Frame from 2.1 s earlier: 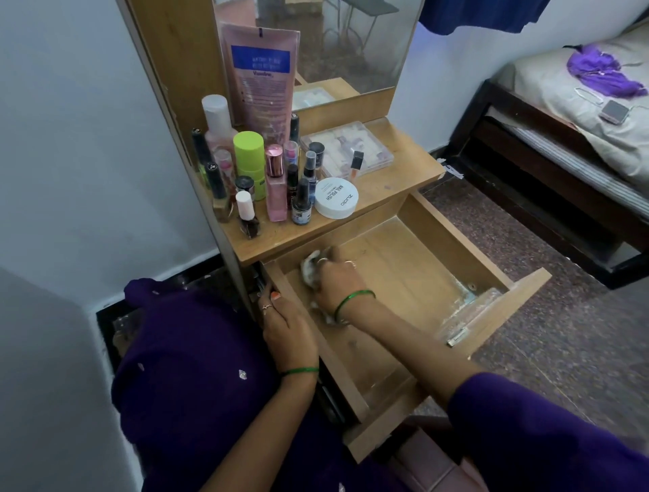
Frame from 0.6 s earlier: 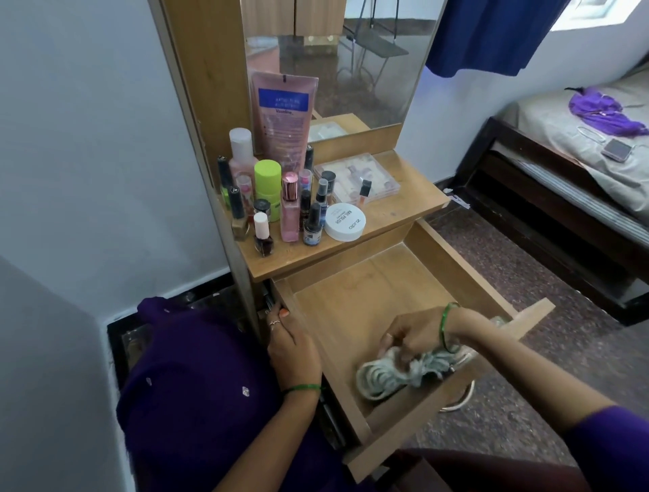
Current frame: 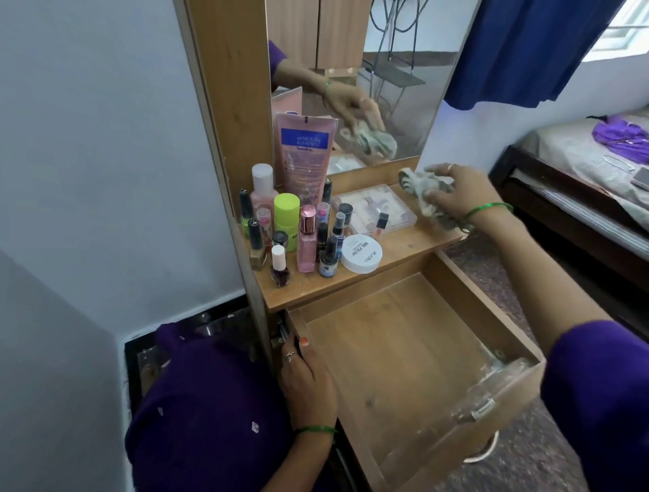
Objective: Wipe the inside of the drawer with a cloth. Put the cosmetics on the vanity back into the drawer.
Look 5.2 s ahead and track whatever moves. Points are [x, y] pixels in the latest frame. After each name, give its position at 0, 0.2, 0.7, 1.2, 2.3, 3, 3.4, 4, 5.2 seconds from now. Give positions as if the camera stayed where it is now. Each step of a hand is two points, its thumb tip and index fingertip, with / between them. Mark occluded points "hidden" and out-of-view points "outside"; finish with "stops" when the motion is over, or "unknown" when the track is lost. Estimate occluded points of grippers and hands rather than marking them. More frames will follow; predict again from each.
green checked cloth: [426, 191] [402, 191] [404, 184] [418, 196] stops
clear flat plastic case: [373, 211] [373, 211] [373, 211] [370, 206] [490, 202] [425, 321] [430, 338] [434, 340] [454, 362]
right hand: [429, 193]/[425, 170] [413, 201]/[409, 189] [413, 187]/[418, 180] [385, 224]/[387, 202] [517, 224]/[526, 213] [460, 327]/[438, 314] [462, 351]/[437, 316] [393, 351]/[397, 317] [355, 266]/[361, 230]

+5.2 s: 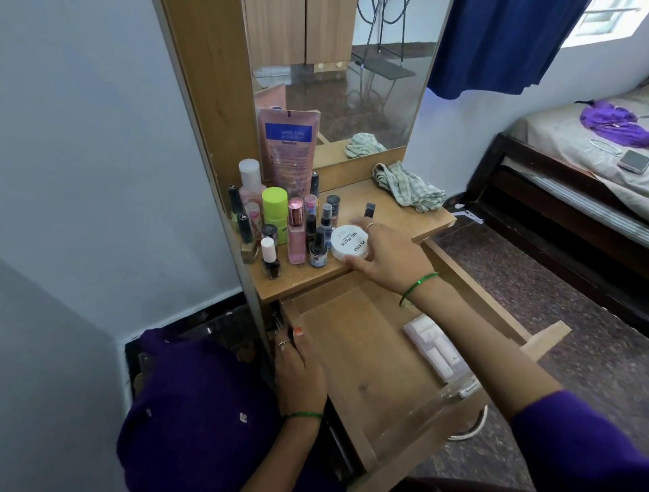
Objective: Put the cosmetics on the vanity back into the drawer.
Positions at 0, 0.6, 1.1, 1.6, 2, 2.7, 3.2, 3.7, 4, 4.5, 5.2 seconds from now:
round white cream jar: [349, 242] [349, 251] [447, 320] [455, 331] [461, 334] stops
pink Vaseline lotion tube: [289, 153] [289, 153] [289, 153] [289, 153] [289, 153] [287, 154] [316, 49] [347, 330] [344, 341] [344, 363] [347, 363]
left hand: [297, 326]/[300, 319] [297, 330]/[303, 322] [295, 326]/[298, 317] [297, 328]/[301, 322] [297, 327]/[303, 321] [297, 325]/[304, 323] [298, 327]/[304, 325] [297, 326]/[310, 328] stops
right hand: [344, 255]/[349, 221] [340, 273]/[351, 230] [445, 352]/[436, 303] [453, 356]/[447, 309] [384, 286]/[379, 246] [298, 130]/[306, 130] [360, 30]/[361, 23] [368, 324]/[365, 325] [377, 353]/[376, 348] [375, 397]/[346, 365] [347, 368]/[332, 349]

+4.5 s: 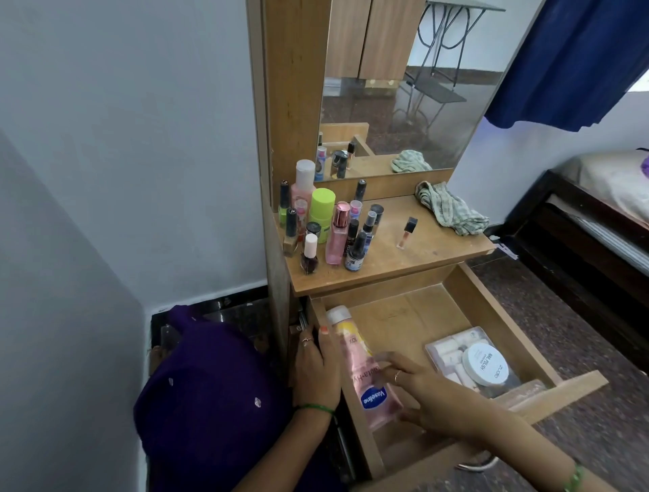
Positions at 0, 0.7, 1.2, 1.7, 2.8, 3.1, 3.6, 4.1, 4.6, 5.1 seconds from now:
pink bottle with white cap: [303, 186] [303, 186] [303, 186] [303, 175] [380, 311] stops
left hand: [324, 325]/[332, 327] [323, 326]/[335, 331] [324, 328]/[332, 333] [323, 326]/[331, 326] [322, 324]/[329, 329] [323, 325]/[328, 328] [323, 326]/[328, 330] [330, 329]/[326, 322] [346, 348]/[333, 330] [341, 338]/[323, 325]
right hand: [390, 409]/[365, 372] [370, 373]/[356, 352] [302, 175]/[307, 145] [302, 165]/[309, 150] [402, 311]/[402, 302] [398, 313]/[396, 301] [405, 316]/[399, 301] [416, 294]/[411, 289] [349, 211]/[344, 183] [342, 216]/[343, 210]

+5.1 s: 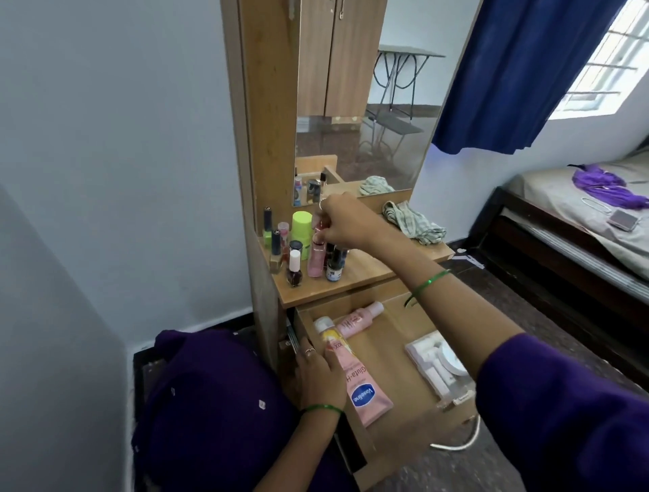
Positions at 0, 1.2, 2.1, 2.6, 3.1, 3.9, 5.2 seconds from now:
pink bottle with white cap: [359, 320] [359, 320] [359, 320] [355, 320] [346, 320] [357, 315] [357, 315]
pink perfume bottle with metallic cap: [317, 252] [408, 299] [396, 301] [393, 295] stops
lime green bottle: [301, 233] [301, 233] [301, 233] [301, 233] [301, 233] [301, 233] [418, 292]
right hand: [320, 233]/[320, 228] [429, 292]/[423, 284] [396, 315]/[403, 303] [369, 334]/[365, 312] [342, 323]/[346, 317] [307, 231]/[300, 198] [427, 285]/[429, 279]

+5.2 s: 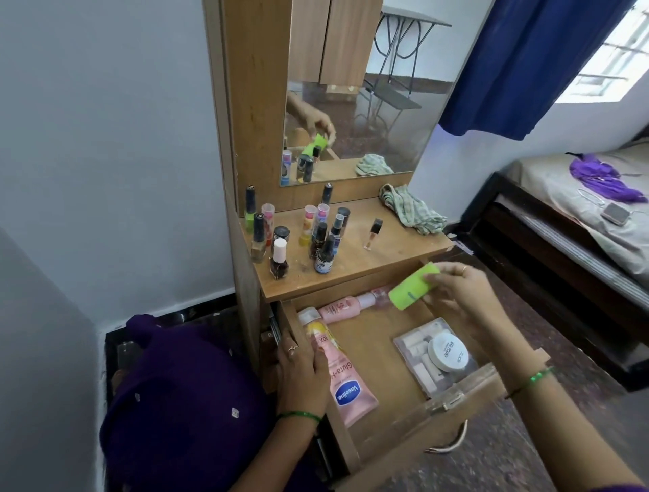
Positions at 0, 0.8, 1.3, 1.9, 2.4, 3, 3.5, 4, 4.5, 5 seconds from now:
round white cream jar: [447, 352] [447, 352] [447, 352] [447, 352] [447, 352] [438, 353] [372, 329] stops
lime green bottle: [414, 286] [405, 308] [399, 309] [404, 305] stops
right hand: [425, 280]/[427, 274] [414, 300]/[415, 305] [390, 312]/[411, 301] [399, 293]/[414, 278] [424, 280]/[429, 276] [432, 372]/[429, 333] [374, 341]/[371, 306] [368, 351]/[388, 359] [360, 390]/[368, 381] [363, 395]/[371, 385]

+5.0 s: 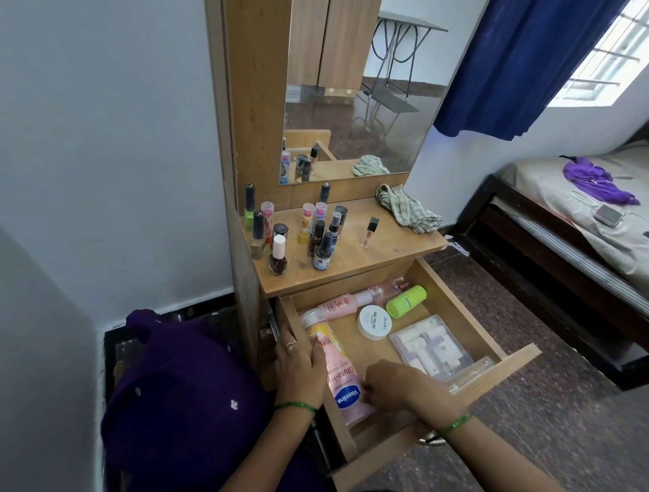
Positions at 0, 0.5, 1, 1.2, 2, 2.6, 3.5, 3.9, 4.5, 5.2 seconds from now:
black-capped nail polish with pale label: [322, 254] [322, 254] [324, 254] [334, 265] [343, 320] stops
small peach lip gloss with black cap: [370, 231] [370, 231] [370, 231] [370, 231] [370, 231] [370, 231] [365, 318] [361, 317] [353, 319] [353, 319]
right hand: [360, 389]/[368, 379] [336, 311]/[346, 301] [317, 246]/[327, 227] [329, 255]/[345, 257] [337, 316]/[344, 312] [363, 235]/[385, 218] [353, 319]/[359, 316] [354, 320]/[357, 317] [371, 310]/[363, 285] [338, 231]/[339, 221]

